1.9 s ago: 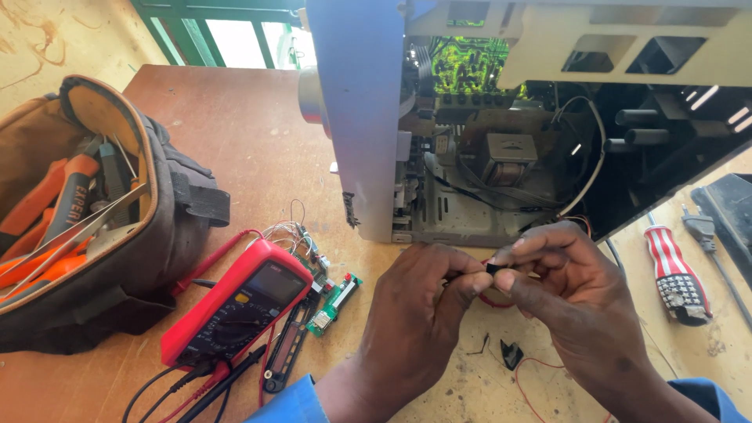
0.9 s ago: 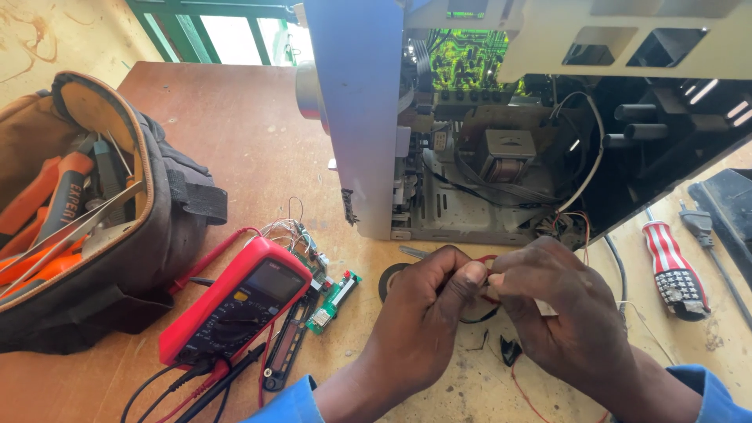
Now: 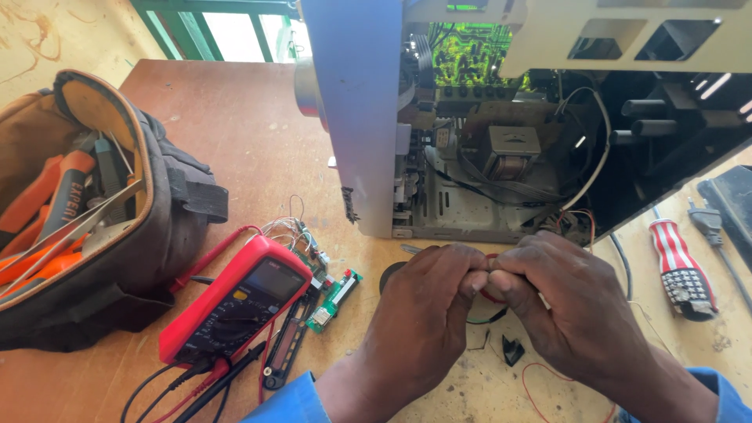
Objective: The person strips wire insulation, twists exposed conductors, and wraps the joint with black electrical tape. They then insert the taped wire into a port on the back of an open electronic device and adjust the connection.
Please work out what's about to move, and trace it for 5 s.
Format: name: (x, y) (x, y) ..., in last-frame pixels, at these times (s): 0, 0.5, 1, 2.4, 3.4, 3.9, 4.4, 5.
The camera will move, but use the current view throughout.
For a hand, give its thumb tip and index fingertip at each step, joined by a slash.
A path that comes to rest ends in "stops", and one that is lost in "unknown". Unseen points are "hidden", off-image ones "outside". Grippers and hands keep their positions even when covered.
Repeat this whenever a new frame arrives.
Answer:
thin wires with black taped joint: (488, 284) (495, 287) (466, 269) (448, 229) (438, 215) (411, 205) (416, 203) (432, 232)
left hand: (477, 273)/(484, 280) (485, 282)/(491, 287) (462, 248)/(457, 241) (307, 155)/(347, 171) (306, 154)/(342, 168) (298, 156)/(329, 158) (289, 134)/(345, 164) (306, 149)/(347, 169)
right hand: (496, 280)/(495, 282) (502, 278)/(503, 289) (471, 296)/(471, 260) (453, 234)/(450, 225) (446, 215)/(445, 214) (418, 203)/(418, 206) (419, 208)/(416, 202) (448, 255)/(448, 240)

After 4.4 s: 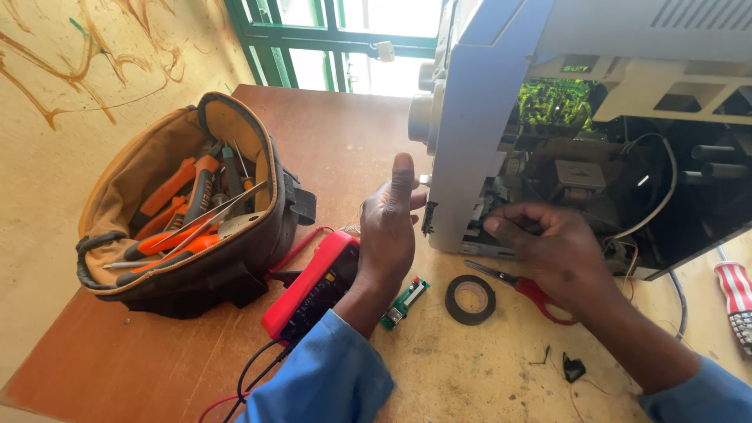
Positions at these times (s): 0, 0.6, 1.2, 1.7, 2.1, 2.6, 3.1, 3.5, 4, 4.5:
thin wires with black taped joint: (486, 221) (498, 248) (517, 244) (493, 246) (490, 247) (499, 255) (490, 250) (489, 250) (473, 248) (489, 271)
left hand: (404, 154)/(426, 182) (402, 167)/(427, 187) (402, 165)/(426, 183) (399, 167)/(424, 187) (404, 170)/(426, 184) (408, 169)/(428, 186) (410, 169)/(431, 188) (410, 169)/(429, 187) (413, 168)/(429, 193) (417, 165)/(431, 185)
right hand: (490, 225)/(485, 220) (512, 270)/(513, 256) (525, 261)/(531, 272) (500, 254)/(495, 294) (497, 258)/(483, 279) (515, 257)/(498, 284) (495, 257)/(483, 279) (491, 262)/(484, 290) (470, 253)/(464, 278) (485, 249)/(471, 255)

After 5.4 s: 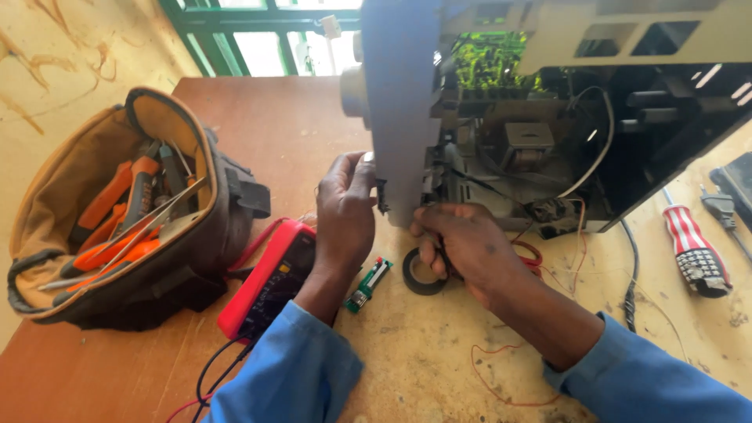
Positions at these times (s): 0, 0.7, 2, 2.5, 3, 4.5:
thin wires with black taped joint: (432, 237) (433, 208) (429, 201) (441, 226) (431, 213) (451, 235)
left hand: (366, 156)/(385, 158) (356, 159)/(352, 145) (372, 185)/(355, 156) (373, 185)/(357, 161) (365, 181)/(355, 167) (346, 168)/(353, 156)
right hand: (420, 212)/(410, 229) (439, 206)/(432, 213) (436, 205)/(436, 192) (433, 208)/(423, 193) (426, 202)/(436, 193) (435, 215)/(439, 194)

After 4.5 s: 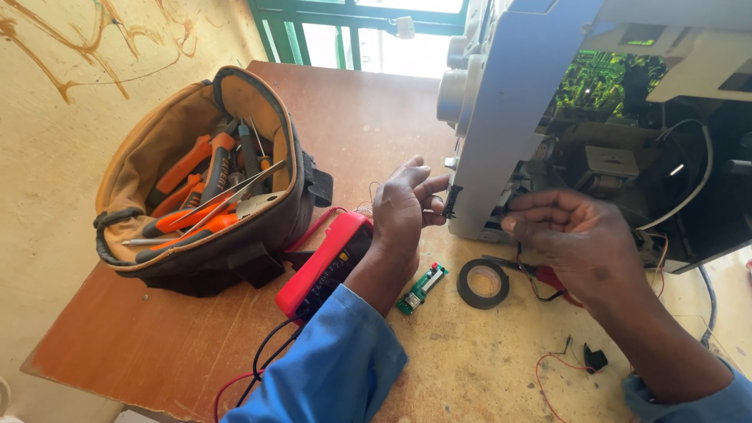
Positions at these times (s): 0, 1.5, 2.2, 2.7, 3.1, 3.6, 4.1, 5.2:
thin wires with black taped joint: (518, 253) (506, 250) (502, 241) (500, 229) (508, 244) (498, 230) (508, 232) (504, 227)
left hand: (420, 170)/(422, 159) (429, 186)/(415, 123) (442, 186)/(431, 127) (439, 186)/(436, 136) (439, 180)/(402, 126) (441, 176)/(413, 136) (440, 181)/(410, 125) (440, 190)/(412, 140)
right hand: (505, 230)/(510, 209) (497, 218)/(525, 203) (492, 235)/(510, 216) (497, 221)/(503, 216) (497, 220)/(518, 211) (488, 239)/(511, 216) (520, 236)/(506, 227) (506, 225)/(504, 213)

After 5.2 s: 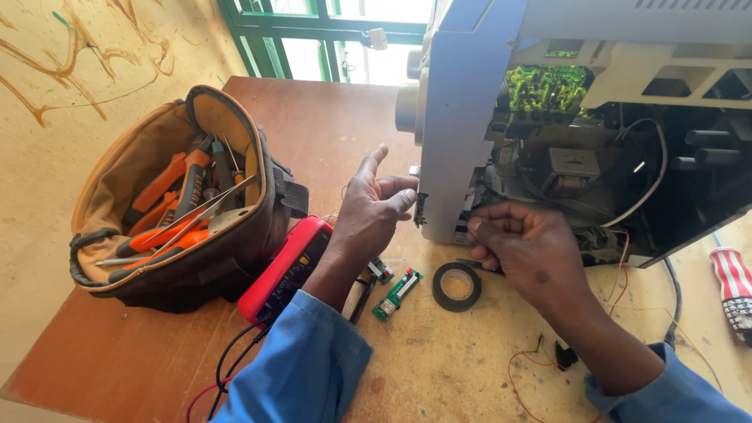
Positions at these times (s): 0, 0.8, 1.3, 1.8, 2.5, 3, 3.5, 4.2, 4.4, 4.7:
thin wires with black taped joint: (472, 229) (465, 229) (464, 228) (466, 228) (467, 227) (470, 225) (468, 228) (486, 241) (498, 244) (500, 256)
left hand: (410, 196)/(382, 148) (407, 200)/(399, 156) (405, 200)/(404, 148) (412, 192)/(401, 147) (420, 190)/(422, 143) (415, 191)/(405, 139) (415, 186)/(395, 145) (412, 187)/(410, 151) (418, 186)/(413, 153) (418, 188)/(418, 157)
right hand: (474, 227)/(472, 216) (465, 223)/(469, 218) (470, 228)/(480, 207) (466, 222)/(482, 207) (467, 222)/(487, 208) (467, 219)/(488, 210) (466, 228)/(484, 211) (499, 247)/(492, 259) (515, 252)/(518, 288) (518, 268)/(534, 303)

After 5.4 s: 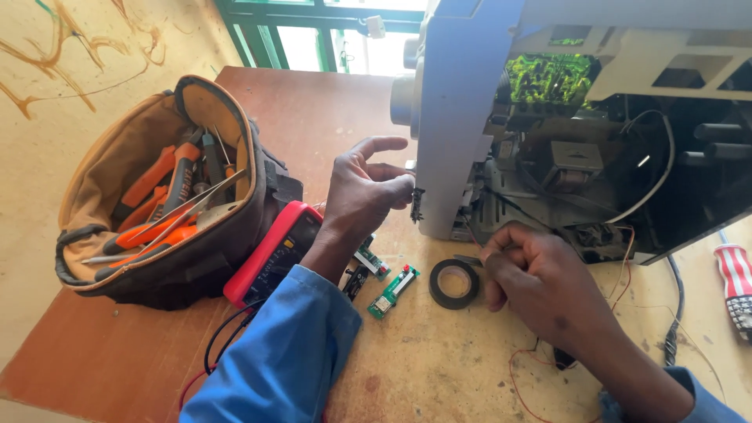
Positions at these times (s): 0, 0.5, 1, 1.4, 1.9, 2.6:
thin wires with black taped joint: (476, 241) (470, 223) (481, 234) (497, 243) (498, 245) (491, 241)
left hand: (409, 183)/(409, 144) (410, 180)/(406, 146) (411, 182)/(408, 156) (411, 175)/(407, 158) (442, 237)/(432, 234) (449, 231)/(479, 233)
right hand: (496, 262)/(483, 275) (475, 215)/(464, 219) (489, 239)/(475, 245) (511, 254)/(501, 270) (516, 253)/(508, 272) (508, 249)/(509, 268)

